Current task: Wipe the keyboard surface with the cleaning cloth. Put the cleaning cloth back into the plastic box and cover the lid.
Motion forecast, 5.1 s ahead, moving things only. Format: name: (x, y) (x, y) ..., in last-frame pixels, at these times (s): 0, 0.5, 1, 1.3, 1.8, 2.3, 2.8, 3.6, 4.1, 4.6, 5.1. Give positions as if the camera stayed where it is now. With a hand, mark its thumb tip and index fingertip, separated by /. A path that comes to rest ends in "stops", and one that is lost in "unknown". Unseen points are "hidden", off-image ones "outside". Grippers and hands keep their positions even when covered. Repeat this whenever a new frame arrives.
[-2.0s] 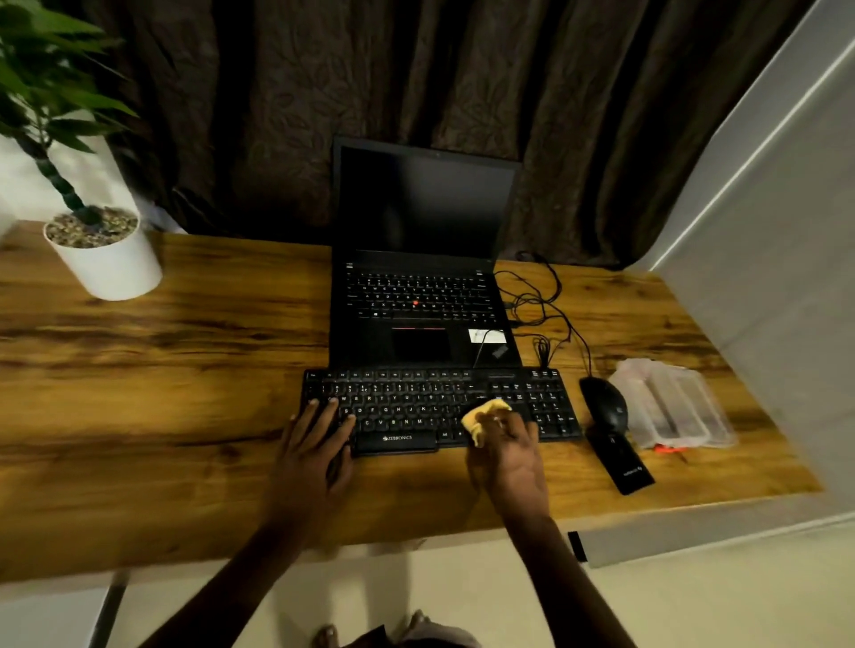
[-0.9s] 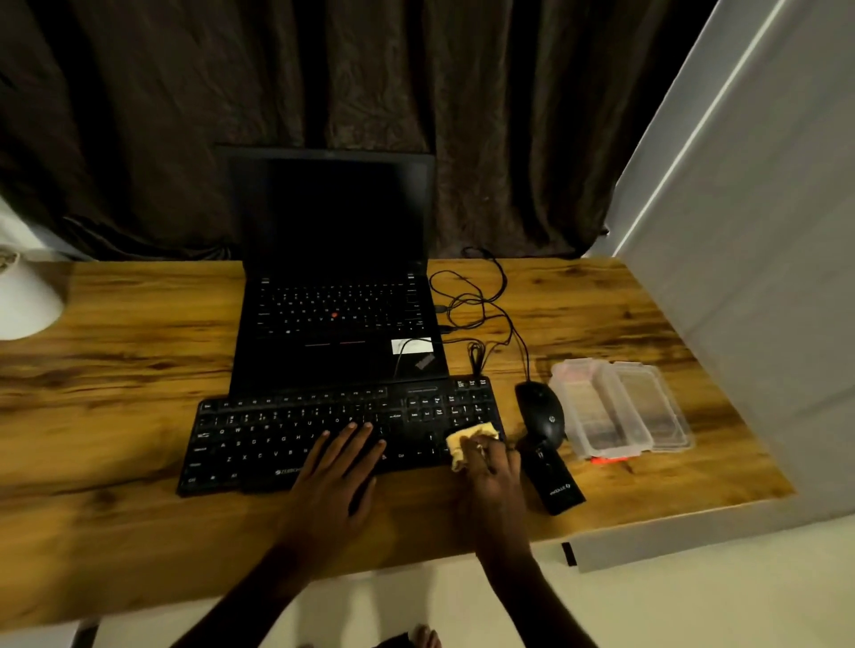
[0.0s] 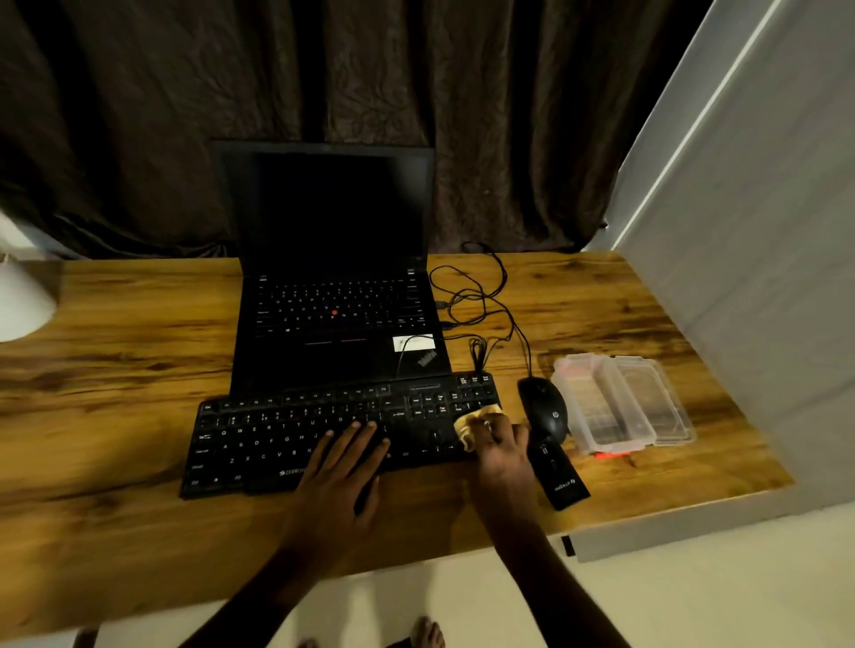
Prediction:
yellow cleaning cloth: (474, 425) (487, 420) (463, 406) (472, 405) (447, 397) (454, 394) (465, 411) (574, 425) (635, 387) (602, 395) (622, 401)
left hand: (377, 481)/(381, 443) (377, 477)/(380, 444) (378, 479)/(379, 448) (377, 487)/(380, 445) (376, 490)/(378, 445) (377, 478)/(378, 442) (446, 404)/(450, 411) (539, 416)/(519, 386) (563, 404)/(552, 385) (555, 425)/(554, 402) (550, 456)/(557, 432)
right hand: (479, 472)/(475, 435) (488, 464)/(493, 431) (469, 446)/(465, 421) (482, 432)/(482, 402) (457, 430)/(450, 392) (471, 418)/(454, 378) (462, 435)/(451, 401) (567, 413)/(552, 400) (625, 390)/(639, 377) (599, 402)/(604, 387) (605, 391)/(613, 382)

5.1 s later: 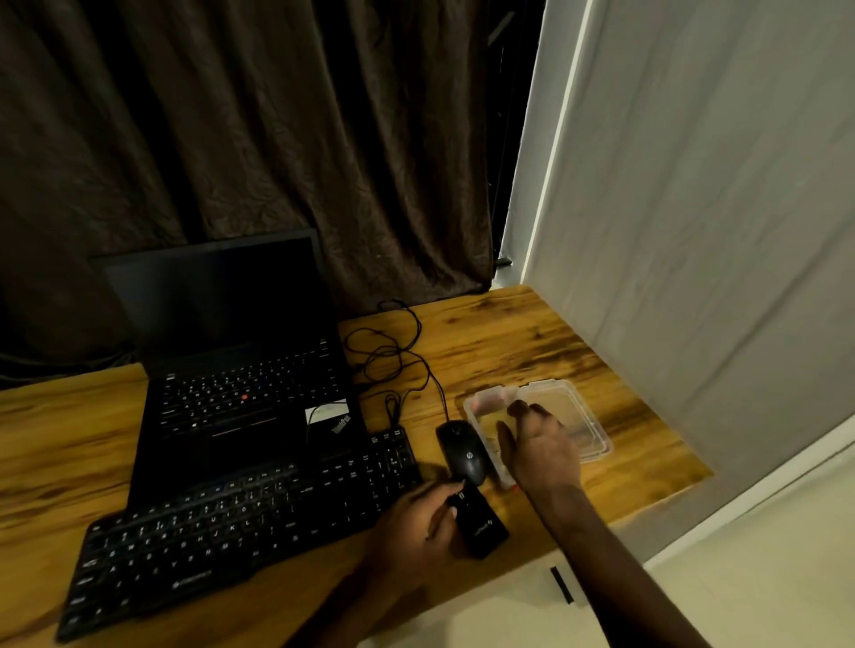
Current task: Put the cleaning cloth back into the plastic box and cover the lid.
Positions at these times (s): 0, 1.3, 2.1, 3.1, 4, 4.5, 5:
black rectangular cleaner bottle: (477, 520) (504, 433) (513, 436) stops
clear plastic box lid: (570, 418) (570, 418) (560, 415) (506, 423) (515, 434) stops
left hand: (453, 502)/(461, 474) (479, 485)/(473, 429) (480, 471)/(485, 413) (476, 456)/(470, 403) (536, 457)/(524, 407) (535, 458)/(523, 412) (528, 450)/(516, 407)
right hand: (499, 423)/(510, 411) (494, 441)/(509, 411) (563, 449)/(595, 417) (491, 471)/(500, 441) (557, 484)/(556, 470) (547, 487)/(548, 455) (543, 475)/(557, 444)

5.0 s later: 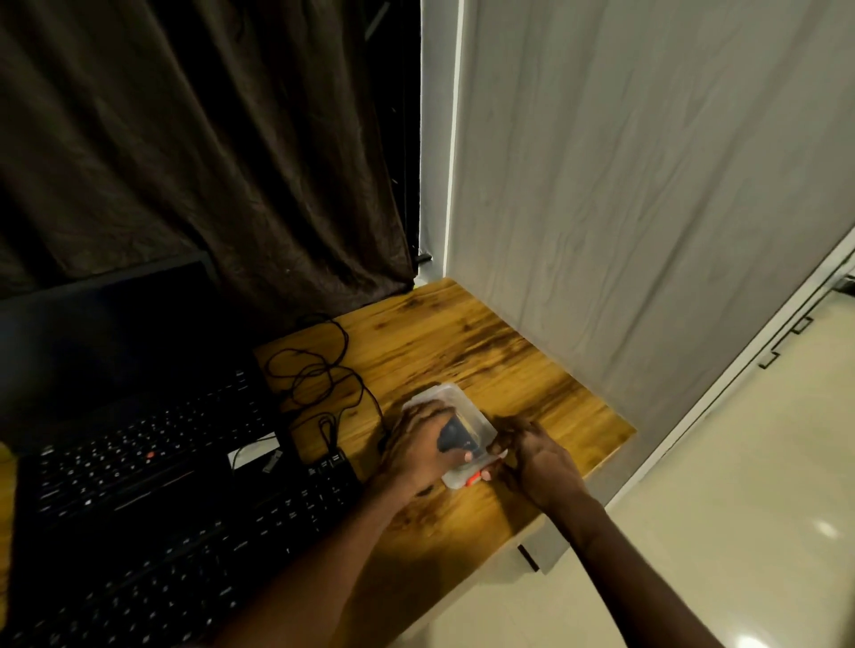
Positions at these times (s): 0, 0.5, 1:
left hand: (470, 447)/(453, 405) (424, 422)/(394, 392) (422, 420)/(421, 400)

